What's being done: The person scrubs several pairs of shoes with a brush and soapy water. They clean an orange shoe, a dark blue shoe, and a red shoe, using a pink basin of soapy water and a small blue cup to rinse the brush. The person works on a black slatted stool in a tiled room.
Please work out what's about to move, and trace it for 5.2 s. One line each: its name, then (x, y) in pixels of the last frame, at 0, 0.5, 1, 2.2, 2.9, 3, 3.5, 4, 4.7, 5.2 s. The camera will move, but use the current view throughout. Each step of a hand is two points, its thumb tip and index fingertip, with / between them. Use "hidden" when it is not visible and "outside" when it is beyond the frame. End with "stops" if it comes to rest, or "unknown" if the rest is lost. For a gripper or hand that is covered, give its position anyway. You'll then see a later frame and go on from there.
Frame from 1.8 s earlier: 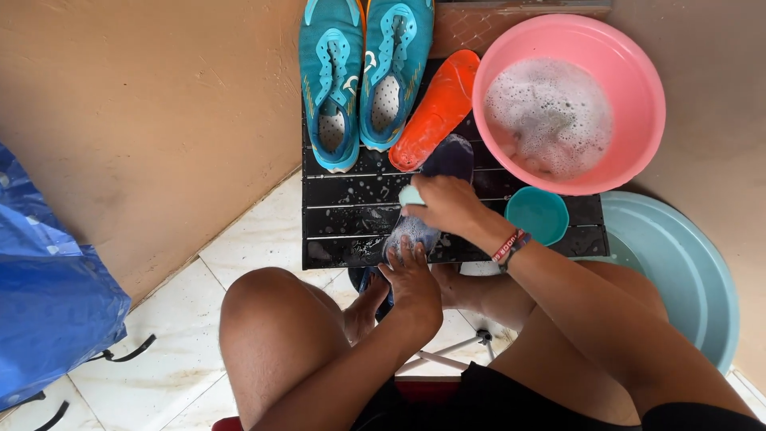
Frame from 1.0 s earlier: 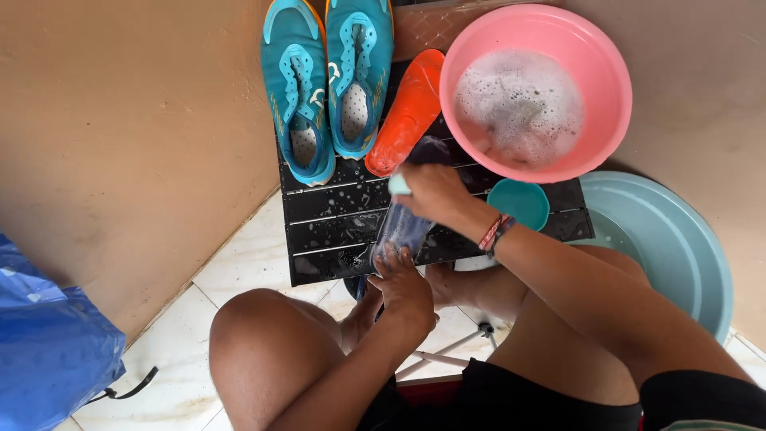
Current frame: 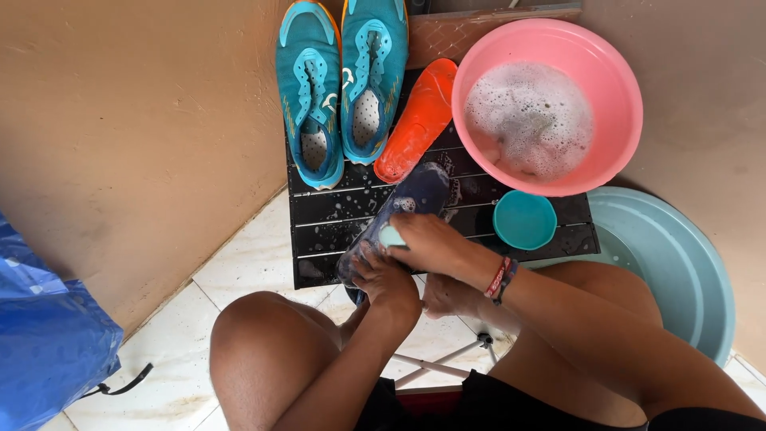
pale green scrub brush: (394, 236) (408, 207) (422, 183) (383, 224) (394, 206) (391, 220) (418, 186) (421, 181) (404, 197) (417, 170)
orange insole with dark blue top: (396, 220) (392, 224) (397, 222) (390, 227) (390, 229) (389, 230) (376, 228) (376, 230) (369, 232) (376, 228)
left hand: (404, 277)/(378, 244) (392, 280)/(381, 241) (388, 284)/(381, 244) (403, 266)/(389, 240) (400, 269)/(392, 236) (398, 268)/(390, 241) (409, 268)/(363, 234) (407, 248)/(369, 219) (385, 246)/(368, 216) (387, 240)/(369, 214)
right hand: (388, 251)/(393, 232) (399, 228)/(411, 209) (412, 192)/(425, 178) (381, 243)/(383, 216) (386, 228)/(394, 201) (386, 242)/(390, 215) (410, 208)/(425, 181) (417, 204)/(424, 175) (401, 219)/(404, 184) (410, 189)/(418, 162)

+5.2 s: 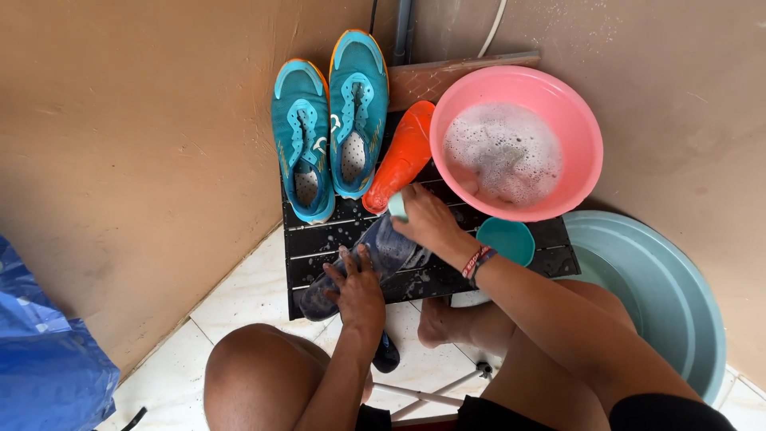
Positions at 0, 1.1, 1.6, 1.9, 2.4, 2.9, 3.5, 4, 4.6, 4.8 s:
pale green scrub brush: (400, 205) (409, 207) (399, 226) (396, 218) (389, 245) (408, 206) (400, 193) (407, 178) (429, 206) (425, 180)
orange insole with dark blue top: (365, 261) (365, 260) (363, 261) (362, 261) (361, 262) (367, 257) (376, 262) (371, 261) (364, 229) (369, 253)
left hand: (376, 272)/(358, 248) (377, 273)/(358, 248) (377, 273)/(358, 249) (378, 272)/(358, 248) (378, 273)/(358, 249) (380, 273)/(359, 247) (377, 283)/(368, 260) (360, 245)/(367, 240) (344, 219)/(365, 226) (350, 225)/(366, 227)
right hand: (394, 223)/(401, 198) (402, 221)/(412, 200) (394, 244)/(399, 222) (389, 234)/(397, 206) (384, 261)/(385, 236) (401, 223)/(411, 201) (390, 208)/(403, 186) (396, 187)/(406, 174) (419, 216)/(432, 194) (414, 193)/(428, 172)

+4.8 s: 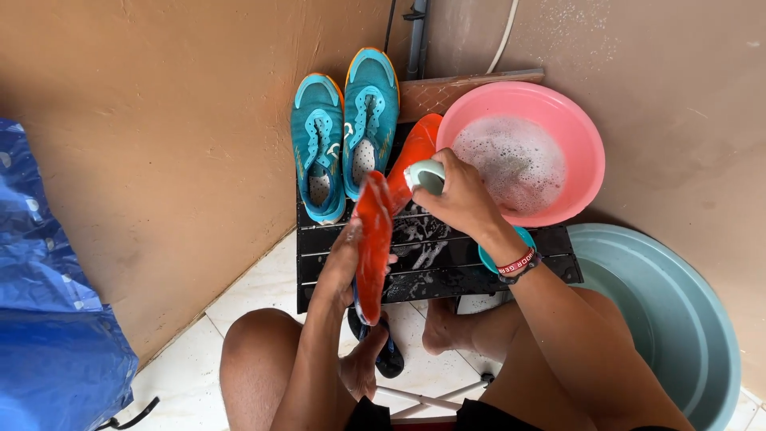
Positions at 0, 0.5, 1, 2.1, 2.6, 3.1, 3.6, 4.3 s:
pale green scrub brush: (426, 178) (405, 210) (401, 238) (416, 231) (412, 228) (406, 240) (392, 247) (397, 238)
orange insole with dark blue top: (372, 245) (368, 260) (351, 269) stops
left hand: (355, 218)/(371, 222) (354, 259)/(349, 251) (380, 273)/(379, 236) stops
right hand: (415, 189)/(430, 171) (399, 227)/(407, 208) (396, 254)/(403, 230) (410, 251)/(420, 228) (405, 244)/(415, 224) (399, 256)/(409, 233) (387, 261)/(393, 240) (392, 257)/(399, 233)

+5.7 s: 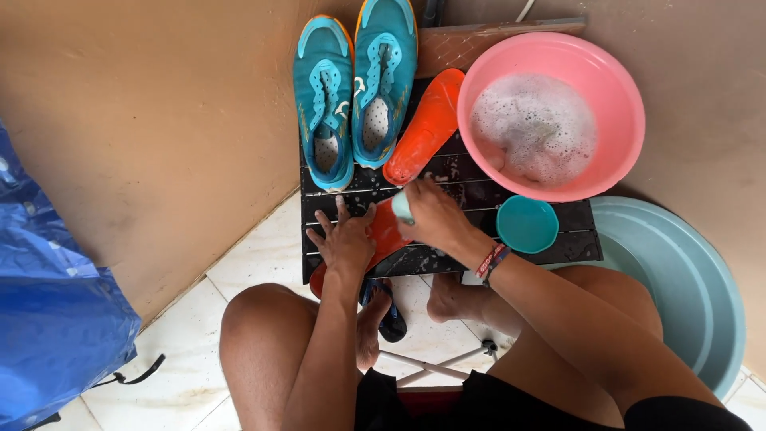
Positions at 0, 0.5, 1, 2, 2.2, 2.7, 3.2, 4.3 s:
pale green scrub brush: (405, 206) (388, 232) (387, 205) (446, 199) (441, 202) (464, 217) stops
orange insole with dark blue top: (367, 244) (368, 241) (366, 244) (388, 228) (381, 233) (369, 243) (388, 244) (390, 226)
orange insole: (426, 128) (426, 128) (426, 128) (426, 128) (426, 128) (426, 126) (422, 140) (411, 227)
left hand: (369, 243)/(373, 207) (365, 240)/(372, 208) (371, 242)/(373, 207) (372, 240)/(366, 240) (370, 242)/(369, 238) (368, 238)/(367, 208) (361, 210)/(376, 218) (414, 229)/(404, 193)
right hand: (397, 223)/(405, 193) (388, 252)/(386, 224) (382, 225)/(388, 200) (445, 220)/(456, 175) (434, 223)/(444, 183) (400, 192)/(400, 178) (419, 169)/(421, 163) (436, 222)/(432, 183)

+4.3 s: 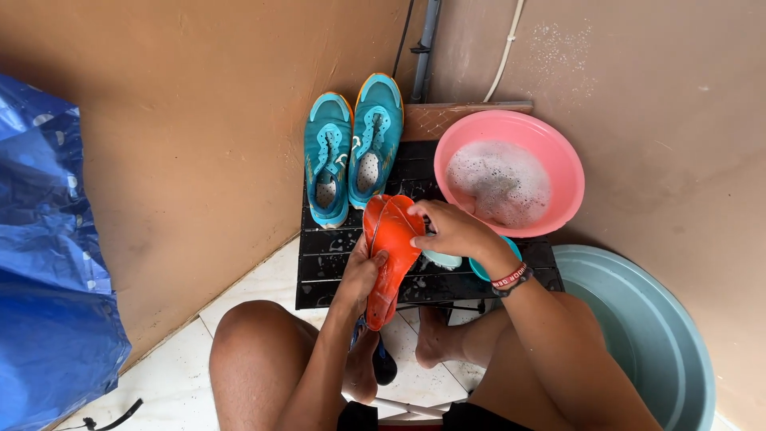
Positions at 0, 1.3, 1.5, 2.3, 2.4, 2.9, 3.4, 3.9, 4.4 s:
orange insole with dark blue top: (376, 254) (376, 243) (381, 236) (417, 180) (417, 182) (419, 166) (399, 174) stops
orange insole: (394, 255) (392, 243) (395, 237) (424, 187) (424, 187) (425, 179) (405, 189) stops
bunch of wet grey shoelaces: hidden hidden hidden hidden hidden (488, 177) (462, 153) (379, 248) (399, 246)
left hand: (394, 249)/(388, 222) (383, 268)/(360, 235) (386, 262)/(366, 228) (424, 194)/(412, 156) (424, 196)/(418, 157) (425, 206)/(426, 182) (384, 198)/(383, 174) (340, 208)/(344, 189) (396, 259)/(381, 241)
right hand: (412, 242)/(410, 214) (441, 195)/(438, 177) (500, 164)/(498, 145) (485, 195)/(505, 171) (475, 196)/(499, 169) (498, 180)/(495, 172) (473, 159)/(473, 138) (392, 245)/(388, 234) (429, 253)/(428, 233)

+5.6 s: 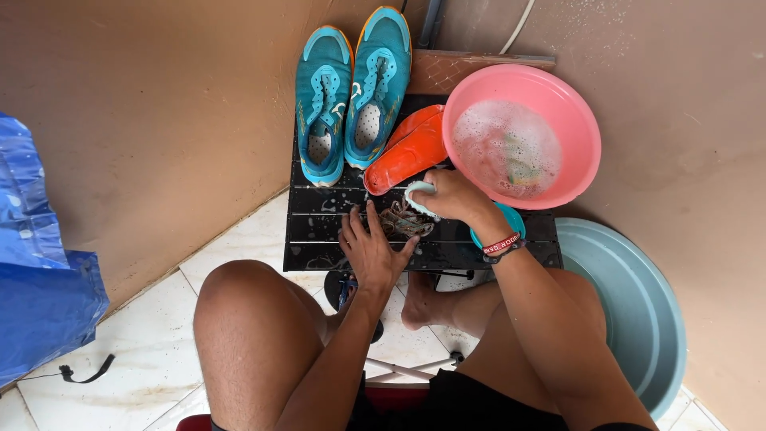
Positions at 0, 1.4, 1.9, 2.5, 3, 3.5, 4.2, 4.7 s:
pale green scrub brush: (423, 199) (391, 190) (394, 175) (395, 185) (397, 177) (382, 207) (383, 204) (379, 211)
bunch of wet grey shoelaces: (402, 221) (372, 187) (374, 177) (378, 181) (377, 181) (361, 176) (363, 186) (357, 175)
left hand: (415, 238)/(371, 202) (363, 172)/(371, 152) (373, 175)/(379, 151) (378, 173)/(373, 146) (366, 184)/(381, 182) (342, 166)/(356, 151) (360, 172)/(368, 147) (349, 161)/(345, 131)
right hand: (413, 195)/(428, 198) (392, 166)/(390, 182) (401, 145)/(395, 158) (387, 158)/(384, 178) (399, 144)/(395, 164) (372, 171)/(373, 193) (373, 169)/(374, 189) (369, 175)/(374, 199)

